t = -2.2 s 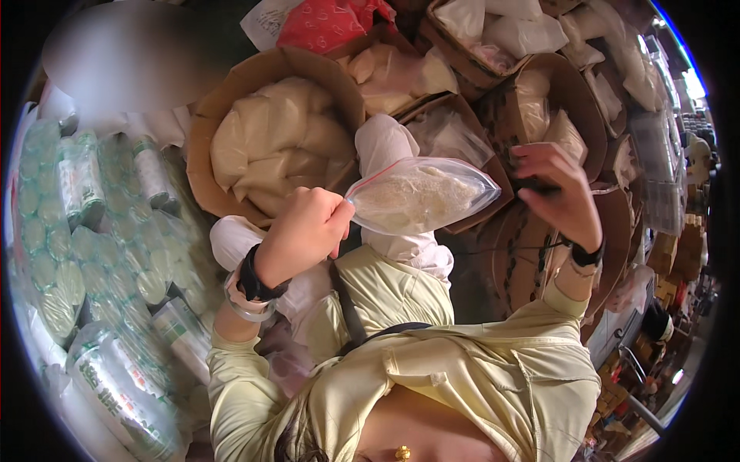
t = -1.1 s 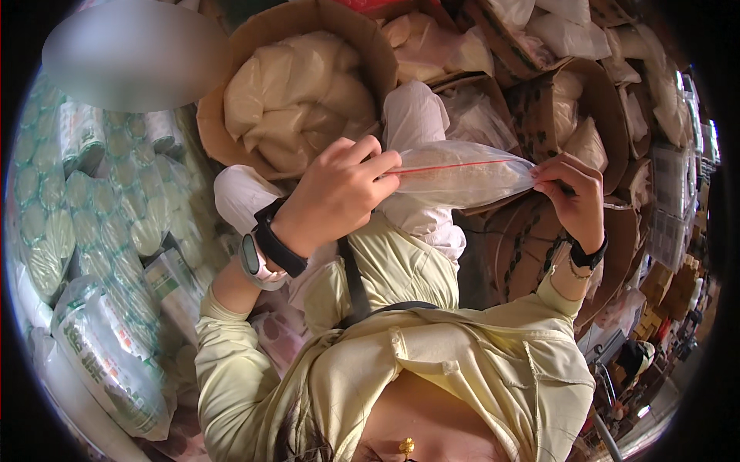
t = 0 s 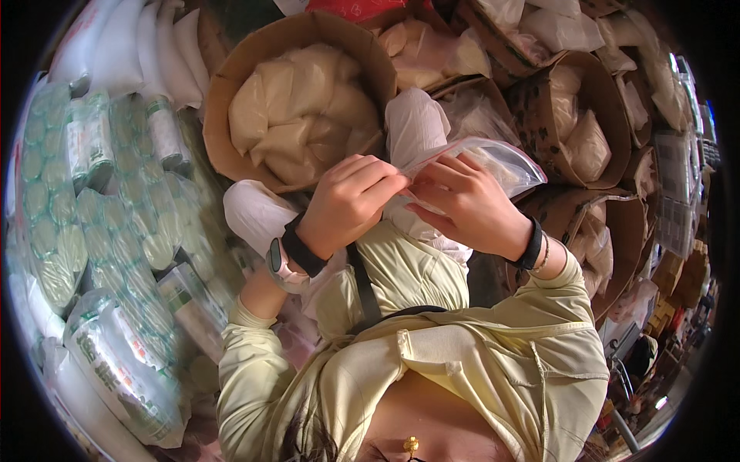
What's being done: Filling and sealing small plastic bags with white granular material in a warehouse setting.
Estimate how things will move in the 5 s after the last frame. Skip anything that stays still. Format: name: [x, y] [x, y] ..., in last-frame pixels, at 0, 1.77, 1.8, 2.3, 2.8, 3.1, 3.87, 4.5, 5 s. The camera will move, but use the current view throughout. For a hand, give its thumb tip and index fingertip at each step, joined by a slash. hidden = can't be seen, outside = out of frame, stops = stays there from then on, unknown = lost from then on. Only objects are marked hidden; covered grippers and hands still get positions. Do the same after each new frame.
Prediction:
filled clear zip bag with red strip: [480, 171] [469, 169] [469, 169] [470, 168] [466, 166] [452, 168] [456, 170] [463, 168] [470, 165]
left hand: [385, 190]/[400, 183] [407, 175]/[410, 169] [407, 176]/[410, 169] [398, 179]/[412, 170] [403, 174]/[413, 169] [407, 176]/[417, 169] [428, 162]/[434, 161] [448, 154]/[453, 153] [457, 153]/[460, 150]
right hand: [422, 213]/[421, 201] [438, 184]/[441, 169] [439, 183]/[442, 168] [440, 179]/[440, 171] [447, 177]/[449, 169] [451, 180]/[454, 168] [479, 166]/[481, 158] [503, 164]/[507, 152] [515, 161]/[522, 149]

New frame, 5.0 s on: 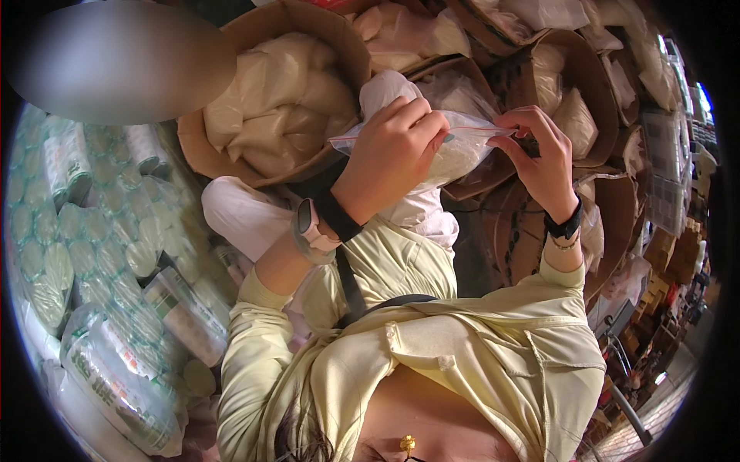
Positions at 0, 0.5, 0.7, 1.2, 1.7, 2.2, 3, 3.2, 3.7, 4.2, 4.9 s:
left hand: [434, 136]/[436, 132] [443, 139]/[441, 136] [443, 143]/[458, 135] [434, 149]/[468, 141] [434, 144]/[458, 131] [436, 138]/[452, 128] stops
right hand: [497, 141]/[505, 129] [499, 147]/[511, 135] [499, 147]/[511, 135] [497, 147]/[505, 138] [505, 140]/[506, 132] [492, 142]/[494, 132] [494, 145]/[484, 135] [495, 148]/[484, 138] [497, 141]/[501, 132] stops

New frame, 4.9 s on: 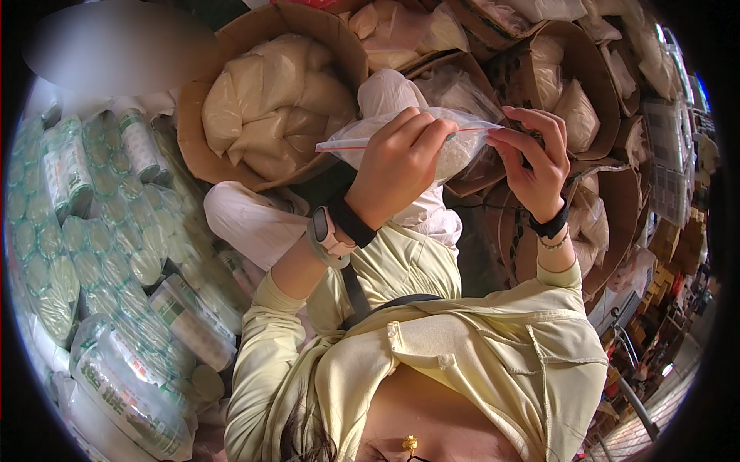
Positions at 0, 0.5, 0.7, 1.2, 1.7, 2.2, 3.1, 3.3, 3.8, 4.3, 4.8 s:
filled clear zip bag with red strip: [439, 144] [433, 147] [440, 144] [443, 146] [427, 154] [450, 149] [549, 197] [613, 248] [586, 214] stops
left hand: [438, 137]/[449, 130] [448, 143]/[459, 135] [443, 141]/[450, 133] [444, 139]/[445, 135] [460, 155]/[461, 149] [380, 145]/[386, 141] [587, 230]/[604, 227] [534, 186]/[552, 176] [387, 167]/[388, 160] [320, 176]/[323, 172] [376, 134]/[370, 101]
right hand: [498, 141]/[500, 132] [469, 153]/[464, 136] [481, 155]/[477, 145] [488, 138]/[489, 129] [490, 153]/[486, 149] [522, 147]/[507, 139] [587, 230]/[591, 219] [633, 278]/[638, 271] [484, 163]/[481, 163] [442, 133]/[442, 135] [453, 105]/[449, 103]

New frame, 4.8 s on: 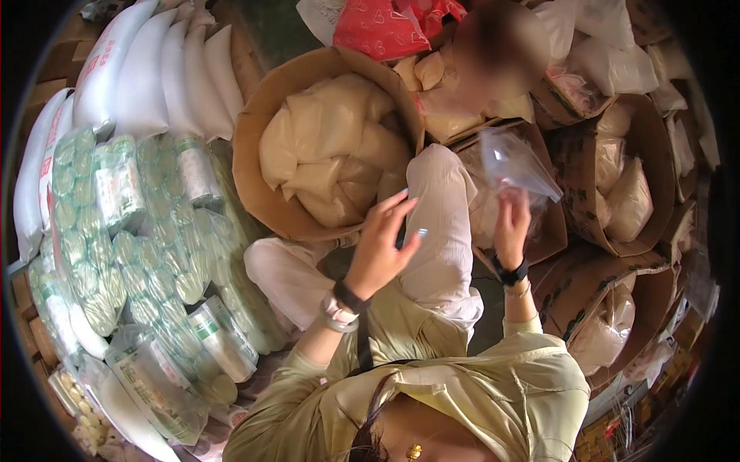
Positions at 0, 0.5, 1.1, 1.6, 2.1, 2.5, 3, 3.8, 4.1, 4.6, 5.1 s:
clear zip bag with red strip: [517, 165] [361, 239] [476, 219] [479, 224] [420, 239] [388, 254] [351, 237] [291, 238] [289, 229] [256, 249] [278, 243]
plastic packet of white granules: hidden hidden hidden hidden hidden hidden hidden [368, 123] [367, 124] [329, 148] [375, 318]
left hand: [415, 233]/[415, 201] [374, 281]/[367, 268] [419, 225]/[426, 212] [423, 209]/[429, 211] [422, 272]/[416, 267] [395, 288]/[390, 285] [310, 253]/[302, 259] [269, 254]/[267, 262] [270, 248]/[268, 254] [249, 272]/[247, 277] [271, 241]/[265, 246]
right hand: [503, 199]/[500, 195] [402, 250]/[404, 251] [537, 207]/[533, 212] [538, 214]/[541, 220] [407, 256]/[419, 260] [391, 281]/[396, 288] [417, 227]/[424, 235] [360, 89]/[359, 81] [361, 90]/[364, 89] [344, 122]/[340, 122] [427, 309]/[400, 317]

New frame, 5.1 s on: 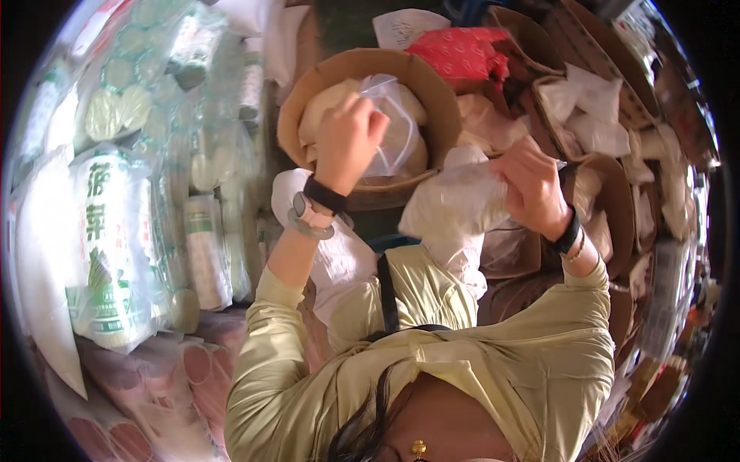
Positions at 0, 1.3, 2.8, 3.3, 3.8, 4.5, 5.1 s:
clear zip bag with red strip: [387, 125] [521, 189] [496, 186] [474, 196] [478, 199] [487, 204] [478, 235]
plastic packet of white granules: [457, 202] [491, 260] [473, 248] [461, 246] [468, 246] [466, 261] [462, 268]
left hand: [382, 121]/[372, 124] [498, 219]/[500, 210] [468, 203]/[489, 179] [439, 217]/[453, 194] [444, 220]/[460, 201] [462, 204]/[460, 198] [439, 253]/[432, 254]
right hand: [511, 180]/[502, 172] [524, 199]/[529, 171] [523, 204]/[533, 185] [500, 227]/[505, 204] [501, 234]/[509, 211] [496, 241]/[492, 233] [488, 269]/[485, 259]

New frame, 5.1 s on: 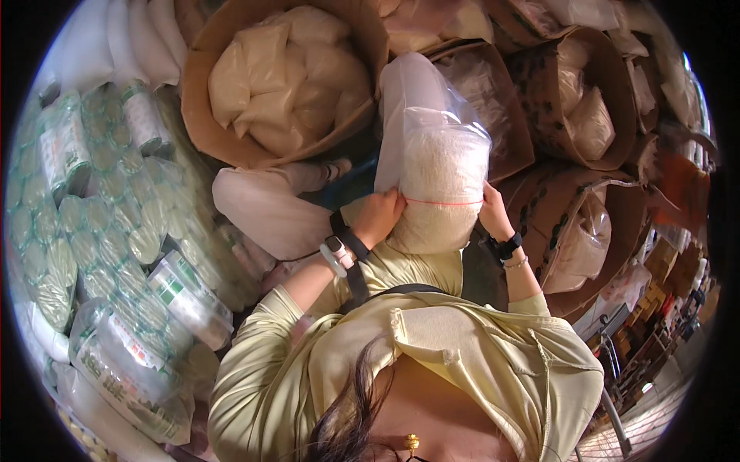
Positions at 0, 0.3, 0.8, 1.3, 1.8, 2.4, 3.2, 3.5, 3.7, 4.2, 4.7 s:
clear zip bag with red strip: [445, 156] [452, 156] [449, 166] [478, 188] [467, 152] [437, 146] [458, 152] [461, 154] [459, 153] [449, 144] [436, 144]
plastic packet of white granules: [439, 191] [443, 183] [448, 178] [483, 179] [463, 154] [434, 147] [456, 157] [459, 157] [457, 158] [444, 146] [432, 147]
left hand: [403, 195]/[395, 197] [408, 161]/[406, 157] [426, 173]/[428, 162] [416, 208]/[409, 233] [382, 174]/[378, 223] [373, 150]/[352, 152] [367, 137]/[351, 148] [370, 137]/[383, 131] [360, 149]/[373, 144] [355, 134]/[366, 129] [339, 127]/[356, 122]
right hand: [468, 191]/[462, 178] [467, 188]/[457, 172] [479, 182]/[468, 172] [521, 205]/[506, 215] [553, 165]/[539, 191] [512, 165]/[514, 183] [529, 161]/[524, 168] [521, 166]/[519, 161] [515, 174]/[510, 164] [511, 172]/[515, 164] [495, 157]/[500, 148]

